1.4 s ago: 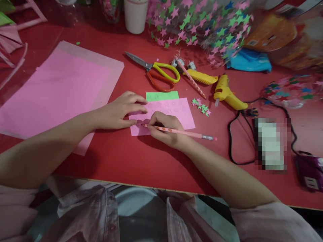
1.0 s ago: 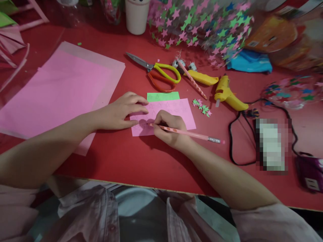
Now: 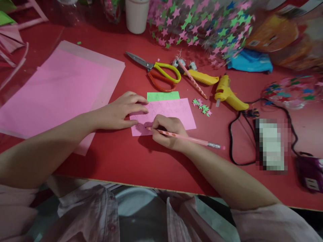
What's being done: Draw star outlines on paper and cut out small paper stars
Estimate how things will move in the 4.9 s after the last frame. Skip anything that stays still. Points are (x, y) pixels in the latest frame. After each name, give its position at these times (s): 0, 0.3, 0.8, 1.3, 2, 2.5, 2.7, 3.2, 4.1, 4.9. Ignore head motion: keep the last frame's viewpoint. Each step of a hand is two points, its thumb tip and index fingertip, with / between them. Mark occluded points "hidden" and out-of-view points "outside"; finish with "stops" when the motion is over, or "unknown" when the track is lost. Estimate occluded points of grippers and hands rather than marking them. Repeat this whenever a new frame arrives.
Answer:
pink pencil with eraser: (185, 138) (184, 139) (194, 125) (187, 127) (187, 127) (191, 125) (193, 124) (191, 126) (187, 131) (192, 131)
small pink paper sheet: (162, 116) (162, 116) (156, 118) stops
right hand: (155, 131)/(157, 132) (154, 132)/(155, 134) (158, 118)/(163, 118) (157, 126)/(160, 128) (156, 121)/(160, 123) (159, 124)/(163, 125) (160, 125)/(162, 126) (158, 126)/(162, 127) (155, 125)/(158, 127) (158, 124)/(163, 125)

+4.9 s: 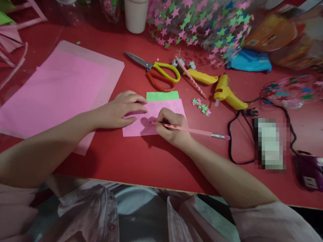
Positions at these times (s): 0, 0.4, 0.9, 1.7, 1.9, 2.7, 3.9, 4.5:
pink pencil with eraser: (191, 130) (186, 135) (186, 135) (192, 124) (190, 125) (189, 125) (189, 127) (189, 129)
right hand: (157, 124)/(162, 125) (155, 129)/(158, 130) (155, 130)/(157, 132) (159, 124)/(161, 124) (157, 125)/(160, 126) (157, 120)/(162, 122) (156, 124)/(160, 125) (156, 123)/(160, 124)

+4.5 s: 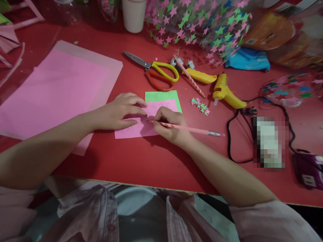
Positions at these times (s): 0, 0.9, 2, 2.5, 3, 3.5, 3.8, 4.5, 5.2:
pink pencil with eraser: (188, 128) (191, 130) (200, 112) (190, 124) (189, 125) (190, 125) (193, 124) (190, 127) (189, 130)
small pink paper sheet: (147, 119) (147, 119) (144, 119) (139, 121) stops
right hand: (155, 123)/(159, 124) (158, 124)/(161, 125) (165, 106)/(168, 112) (157, 124)/(159, 125) (156, 123)/(160, 124) (157, 121)/(162, 122) (159, 123)/(163, 123) (157, 124)/(160, 125) (156, 124)/(158, 125)

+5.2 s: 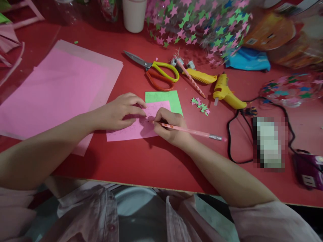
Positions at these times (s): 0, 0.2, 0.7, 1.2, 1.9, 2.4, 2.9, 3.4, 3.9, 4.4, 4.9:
pink pencil with eraser: (189, 130) (191, 130) (194, 129) (191, 133) (199, 113) (194, 124) (193, 126) (192, 125) (195, 124) (198, 123) (193, 128)
small pink paper sheet: (140, 121) (140, 121) (140, 121) (140, 121) (140, 121) (133, 122) stops
right hand: (156, 124)/(159, 125) (158, 123)/(161, 124) (159, 122)/(164, 123) (157, 126)/(161, 127) (163, 108)/(166, 116) (160, 123)/(162, 123) (159, 125)/(163, 127) (159, 121)/(163, 123) (161, 122)/(167, 124) (164, 123)/(169, 125) (159, 124)/(163, 126)

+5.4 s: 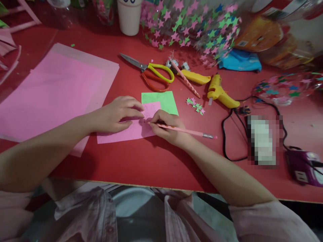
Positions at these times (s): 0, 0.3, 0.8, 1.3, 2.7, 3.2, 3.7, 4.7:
pink pencil with eraser: (183, 130) (186, 131) (190, 131) (187, 135) (192, 125) (192, 125) (197, 124) (190, 129)
right hand: (151, 124)/(154, 126) (155, 124)/(159, 125) (158, 121)/(162, 124) (155, 127)/(158, 129) (160, 124)/(163, 126) (160, 119)/(164, 122) (163, 122)/(167, 123) (157, 123)/(161, 125)

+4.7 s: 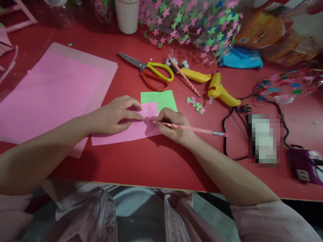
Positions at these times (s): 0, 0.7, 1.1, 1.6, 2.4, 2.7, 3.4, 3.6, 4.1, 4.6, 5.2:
pink pencil with eraser: (190, 128) (195, 129) (198, 128) (194, 134) (179, 138) (203, 133) (177, 134) (175, 133) (178, 134) (182, 132) (174, 138)
small pink paper sheet: (127, 124) (127, 123) (127, 124) (127, 124) (128, 122) (138, 119) stops
right hand: (157, 123)/(161, 125) (161, 121)/(166, 123) (163, 121)/(167, 122) (160, 125)/(164, 127) (154, 119)/(148, 118) (166, 113)/(158, 115) (149, 133)/(150, 135) (149, 131)/(150, 133) (150, 129)/(151, 131) (154, 131)/(155, 133) (147, 132)/(148, 135)

